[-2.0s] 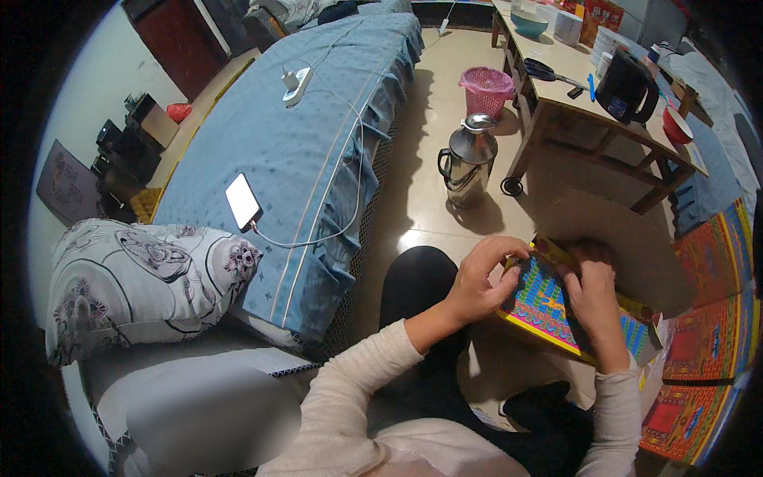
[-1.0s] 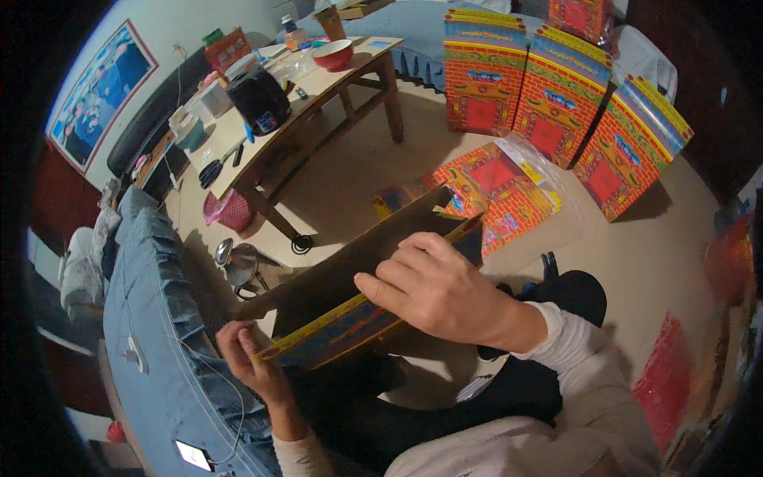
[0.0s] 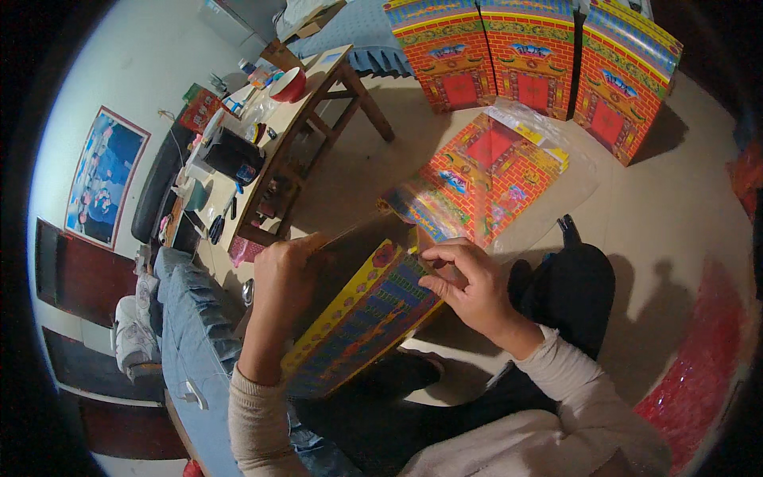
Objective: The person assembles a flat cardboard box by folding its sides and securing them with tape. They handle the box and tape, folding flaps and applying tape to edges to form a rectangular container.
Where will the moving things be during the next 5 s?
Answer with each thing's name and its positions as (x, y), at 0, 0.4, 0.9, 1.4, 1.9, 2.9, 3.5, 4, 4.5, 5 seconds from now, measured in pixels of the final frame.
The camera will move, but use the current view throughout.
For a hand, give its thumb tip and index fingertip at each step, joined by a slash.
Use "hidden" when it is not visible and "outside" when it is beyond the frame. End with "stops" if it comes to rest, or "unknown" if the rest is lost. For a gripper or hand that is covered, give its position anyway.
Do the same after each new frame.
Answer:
colorful house-shaped cardboard box: (355, 304) (355, 269) (356, 264) (346, 268) (348, 267) (324, 277) (344, 295) (321, 326) (318, 322) (318, 320)
left hand: (325, 258)/(329, 244) (329, 234)/(326, 213) (394, 266)/(383, 221) (382, 273)/(365, 235) (370, 299)/(365, 284) (252, 293)/(249, 286) (298, 328)/(293, 320) (355, 368)/(350, 357) (357, 355)/(351, 344) (359, 351)/(354, 337)
right hand: (421, 282)/(431, 252) (432, 279)/(435, 248) (432, 260)/(430, 234) (431, 273)/(427, 262) (396, 307)/(393, 295) (394, 317)/(384, 277) (441, 330)/(439, 314) (395, 322)/(382, 289) (384, 348)/(374, 321) (382, 344)/(370, 319)

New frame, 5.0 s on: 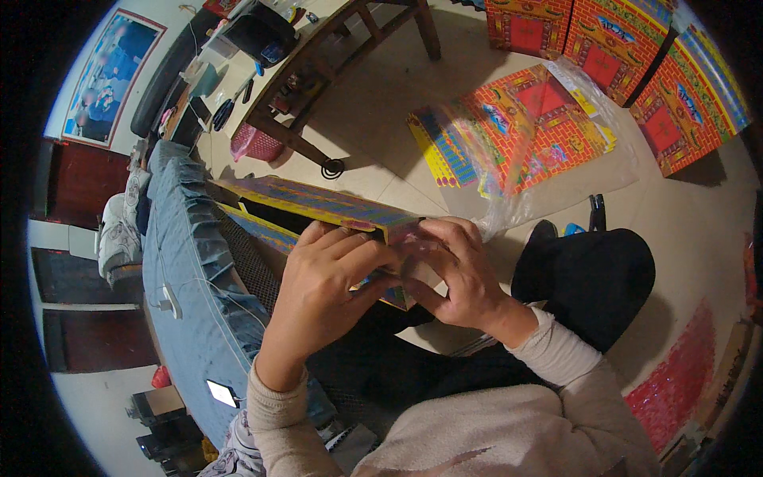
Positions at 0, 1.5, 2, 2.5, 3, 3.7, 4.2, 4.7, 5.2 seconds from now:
colorful house-shaped cardboard box: (340, 233) (340, 212) (344, 215) (346, 212) (352, 205) (353, 205) (351, 207) (357, 207) (357, 204)
left hand: (386, 283)/(388, 265) (391, 255)/(396, 241) (390, 254)/(393, 244) (387, 249)/(377, 219) (389, 232)/(389, 214) (384, 233)/(390, 217) (391, 233)/(387, 216) (389, 227)/(388, 214) (379, 227)/(392, 211)
right hand: (410, 277)/(408, 244) (419, 224)/(410, 202) (422, 228)/(412, 213) (422, 226)/(416, 208) (423, 226)/(417, 204) (419, 230)/(420, 211) (422, 226)/(422, 215) (430, 236)/(428, 217) (418, 238)/(420, 217)

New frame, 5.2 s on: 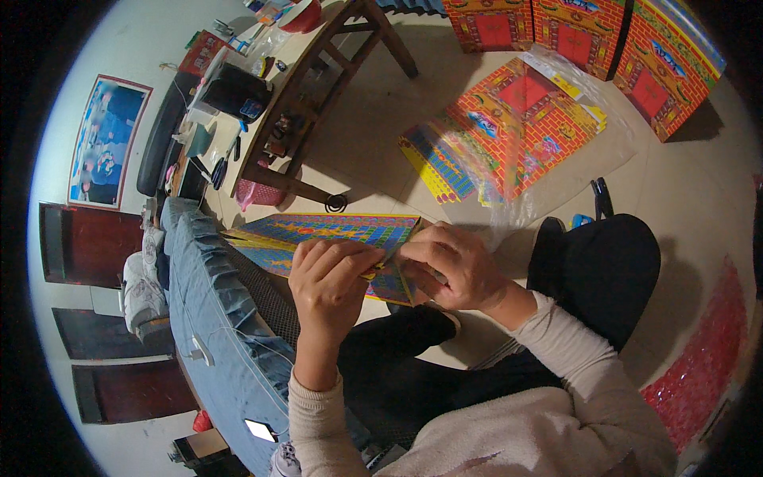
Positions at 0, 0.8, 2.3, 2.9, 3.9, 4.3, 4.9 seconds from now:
colorful house-shaped cardboard box: (343, 250) (342, 250) (349, 249) (352, 248) (377, 243) (408, 258) (403, 256)
left hand: (368, 267)/(375, 251) (376, 263)/(376, 253) (376, 265)/(376, 258) (374, 266)/(379, 253) (381, 283)/(398, 256) (360, 284)/(374, 262) (336, 278)/(344, 264)
right hand: (408, 270)/(403, 252) (407, 262)/(411, 248) (410, 256)/(413, 234) (410, 253)/(412, 231) (436, 211)/(434, 198) (633, 216)/(632, 205) (569, 251)/(573, 245)

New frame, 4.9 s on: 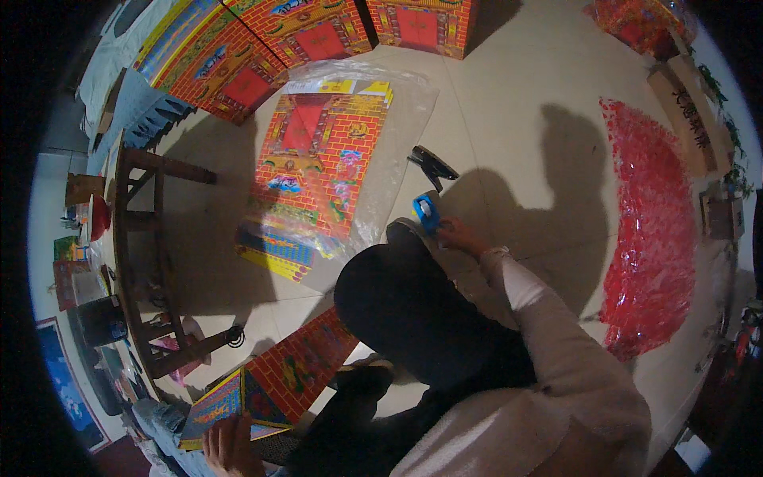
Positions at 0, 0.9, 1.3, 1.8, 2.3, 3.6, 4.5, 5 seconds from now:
colorful house-shaped cardboard box: (272, 384) (271, 383) (271, 381) (269, 381) (255, 387) (225, 423) stops
strip of clear tape: hidden hidden (441, 230) (440, 233) hidden (294, 408) hidden hidden
left hand: (243, 433)/(239, 422) (242, 432)/(239, 421) (243, 434)/(238, 421) (243, 436)/(239, 419) (255, 435)/(247, 416) (259, 420)/(248, 407) (265, 417)/(261, 406) (267, 413)/(262, 403)
right hand: (435, 231)/(437, 220) (431, 223)/(432, 225) (437, 232)/(439, 238) (437, 232)/(437, 238) (432, 233)/(434, 235) (307, 404)/(295, 402) (307, 406)/(301, 405) (311, 404)/(292, 410)

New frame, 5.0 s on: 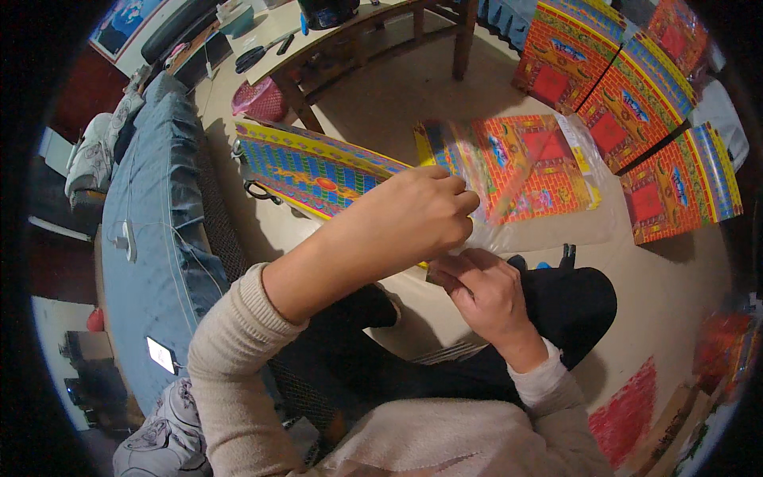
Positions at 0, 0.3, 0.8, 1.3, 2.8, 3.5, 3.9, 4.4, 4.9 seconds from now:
colorful house-shaped cardboard box: (343, 185) (341, 185) (334, 183) (335, 179) (368, 188) (420, 215) (413, 213) (409, 209) (417, 211)
left hand: (441, 239)/(450, 230) (445, 233)/(440, 229) (448, 228)/(442, 224) (447, 226)/(443, 221) (426, 228)/(443, 215) (359, 222)/(379, 207) (353, 211)/(377, 200) (345, 197)/(363, 189) (357, 206)/(380, 194)
right hand: (446, 277)/(440, 262) (451, 284)/(440, 265) (444, 291)/(442, 262) (441, 276)/(453, 254) (448, 247)/(455, 236) (535, 287)/(540, 283) (531, 286)/(525, 288) (525, 295)/(517, 299) (508, 304)/(509, 304)

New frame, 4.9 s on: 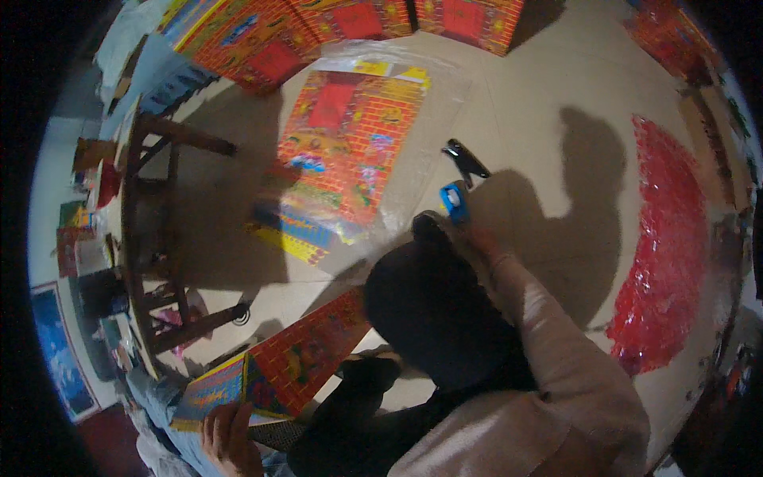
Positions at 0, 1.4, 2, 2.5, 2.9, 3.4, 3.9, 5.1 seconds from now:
colorful house-shaped cardboard box: (272, 370) (238, 404) (238, 402) (237, 402) (239, 399) (241, 400) (245, 401) (238, 408)
left hand: (243, 423)/(239, 407) (268, 419)/(258, 405) (268, 419)/(259, 406) (268, 417)/(259, 404) (268, 416)/(259, 403) stops
right hand: (468, 236)/(470, 232) (252, 341)/(266, 350) (251, 340)/(264, 344) (250, 352)/(271, 347) (259, 346)/(276, 347) (255, 351)/(279, 354) (276, 348)/(272, 337) (245, 354)/(244, 343)

